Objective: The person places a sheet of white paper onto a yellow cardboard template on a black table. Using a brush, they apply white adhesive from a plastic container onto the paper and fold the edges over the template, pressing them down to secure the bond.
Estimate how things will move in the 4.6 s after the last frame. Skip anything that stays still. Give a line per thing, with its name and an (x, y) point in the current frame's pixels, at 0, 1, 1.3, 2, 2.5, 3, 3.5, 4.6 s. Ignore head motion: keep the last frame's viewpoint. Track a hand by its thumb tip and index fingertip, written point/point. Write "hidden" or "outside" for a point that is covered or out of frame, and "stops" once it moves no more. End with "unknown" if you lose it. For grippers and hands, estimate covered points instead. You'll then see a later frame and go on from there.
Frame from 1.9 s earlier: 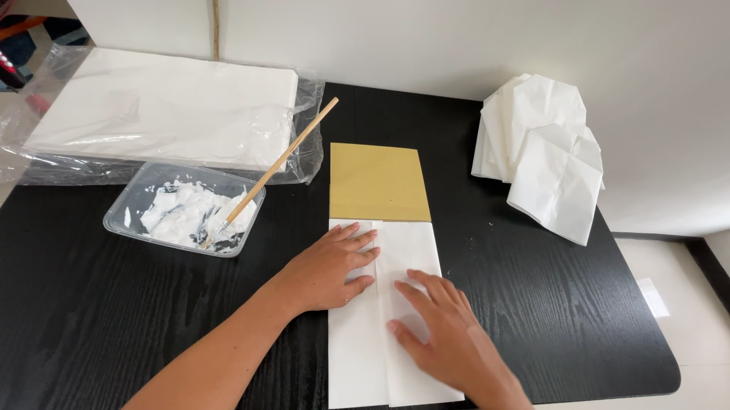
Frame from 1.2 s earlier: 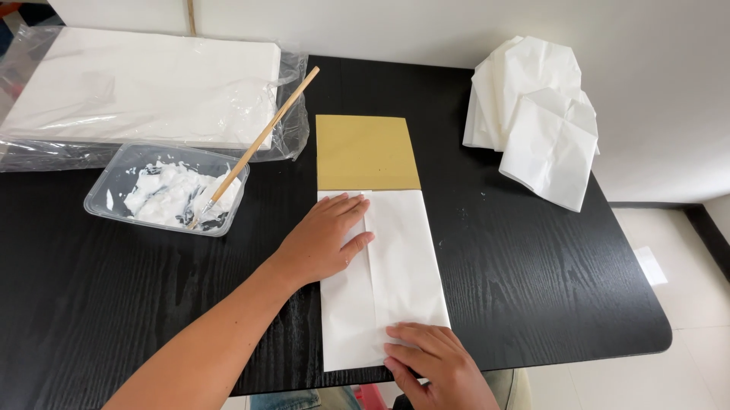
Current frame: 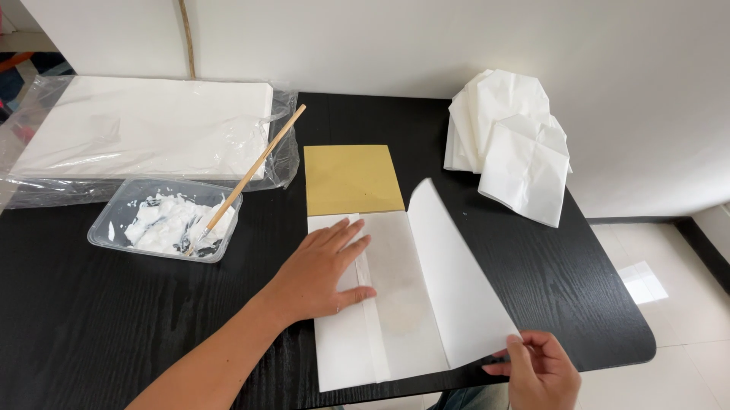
wooden glue brush: (248, 178) (248, 178) (248, 178) (248, 178) (248, 178) (248, 178) (245, 176) (247, 155)
left hand: (374, 293)/(369, 237) (350, 385)/(339, 332) (342, 381)/(338, 332) (360, 394)/(338, 331) (378, 287)/(377, 252) (367, 252)/(368, 229) (352, 252)/(355, 245) (367, 259)/(359, 214)
right hand: (511, 334)/(508, 341) (415, 308)/(435, 300) (405, 296)/(433, 292) (404, 299)/(428, 289) (377, 345)/(396, 294) (351, 310)/(349, 278) (250, 137)/(254, 147) (251, 123)/(256, 140)

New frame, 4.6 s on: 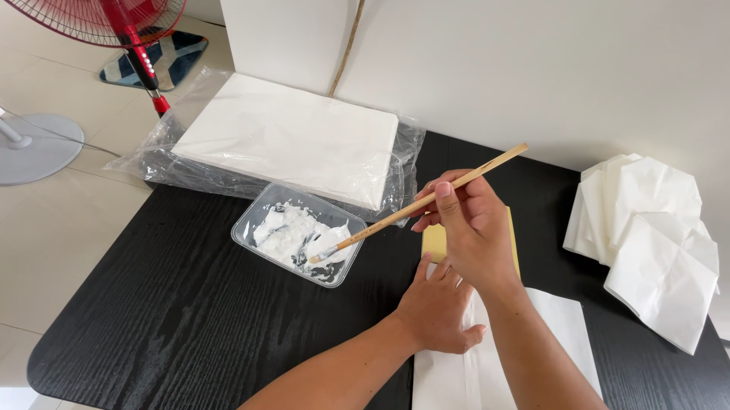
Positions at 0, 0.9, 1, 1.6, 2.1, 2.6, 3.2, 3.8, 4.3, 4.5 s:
wooden glue brush: (417, 204) (641, 294) (630, 313) (604, 314) (603, 314) (602, 320) (599, 315) (598, 311) (640, 345) (649, 345)
left hand: (484, 330)/(478, 276) (482, 331)/(463, 260) (480, 332)/(464, 261) (501, 359)/(469, 274) (507, 358)/(472, 281) (503, 360)/(472, 280) (502, 361)/(470, 275) (504, 364)/(471, 277) (497, 367)/(476, 272) (499, 358)/(475, 261)
right hand: (442, 180)/(433, 193) (672, 300)/(695, 303) (651, 317)/(674, 321) (621, 322)/(646, 322) (621, 321)/(648, 322) (620, 325)/(645, 324) (618, 321)/(642, 319) (613, 318)/(639, 317) (636, 342)/(660, 348) (636, 344)/(662, 350)

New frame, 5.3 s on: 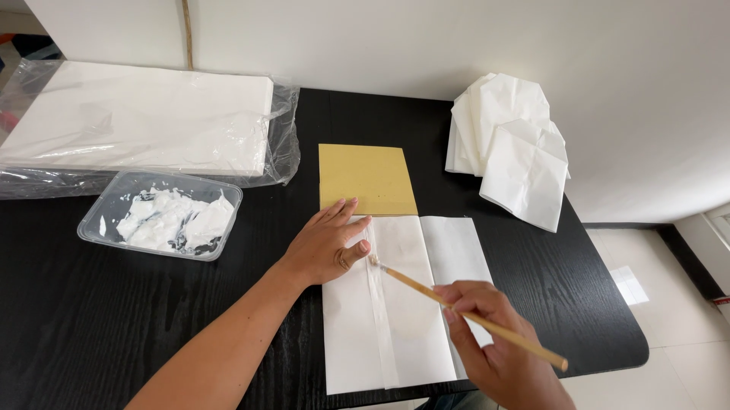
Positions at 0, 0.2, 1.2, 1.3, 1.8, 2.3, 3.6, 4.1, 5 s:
wooden glue brush: (459, 309) (468, 346) (465, 332) (473, 346) (471, 342) (474, 370) outside (473, 398) outside
left hand: (368, 248)/(369, 218) (368, 246)/(368, 218) (362, 240)/(361, 218) (362, 241)/(361, 217) (364, 241)/(361, 216) (366, 242)/(362, 214) (353, 220)/(358, 211) stops
right hand: (452, 316)/(456, 311) (454, 353)/(460, 348) (449, 334)/(447, 326) (452, 344)/(450, 335) (452, 345)/(452, 335) (459, 381)/(461, 370) outside outside outside

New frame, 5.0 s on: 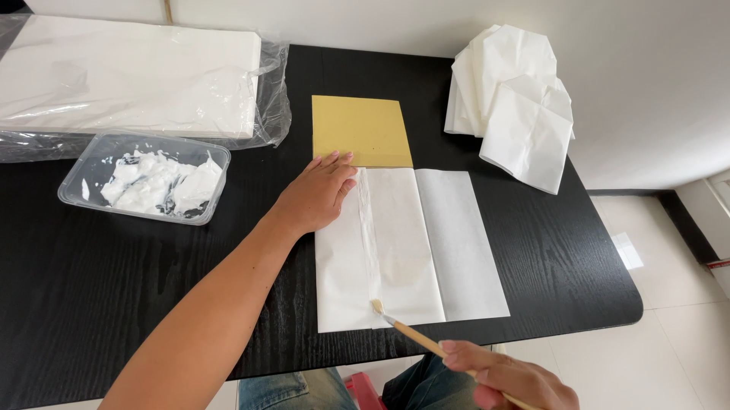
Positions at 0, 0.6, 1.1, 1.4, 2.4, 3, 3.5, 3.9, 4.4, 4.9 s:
folded white paper sheet: (397, 245) (397, 245) (397, 245) (397, 245) (397, 246) (376, 246) (371, 246) (369, 247) (367, 244) (371, 249)
wooden glue brush: (470, 368) (363, 164) (235, 141) stops
left hand: (351, 183)/(355, 174) (351, 178)/(351, 167) (355, 184)/(347, 171) (358, 191)/(347, 169) (347, 180)/(347, 160) (347, 180)/(346, 161) (342, 179)/(345, 161) (329, 185)/(347, 159) (320, 188)/(347, 156) (327, 184)/(348, 157)
right hand: (483, 394)/(472, 383) (396, 142)/(398, 142) (230, 105)/(264, 106) (238, 87)/(300, 103) (451, 167)/(452, 163) (412, 193)/(406, 194) (384, 207)/(380, 203) (361, 216)/(352, 188) (310, 361)/(334, 266) (375, 236)/(375, 196)

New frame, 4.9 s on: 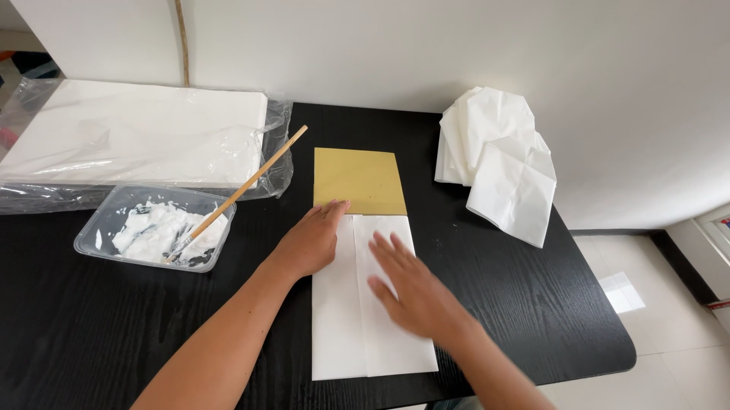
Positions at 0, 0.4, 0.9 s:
right hand: (371, 281)/(371, 242) (350, 279)/(358, 238) outside/(380, 336)

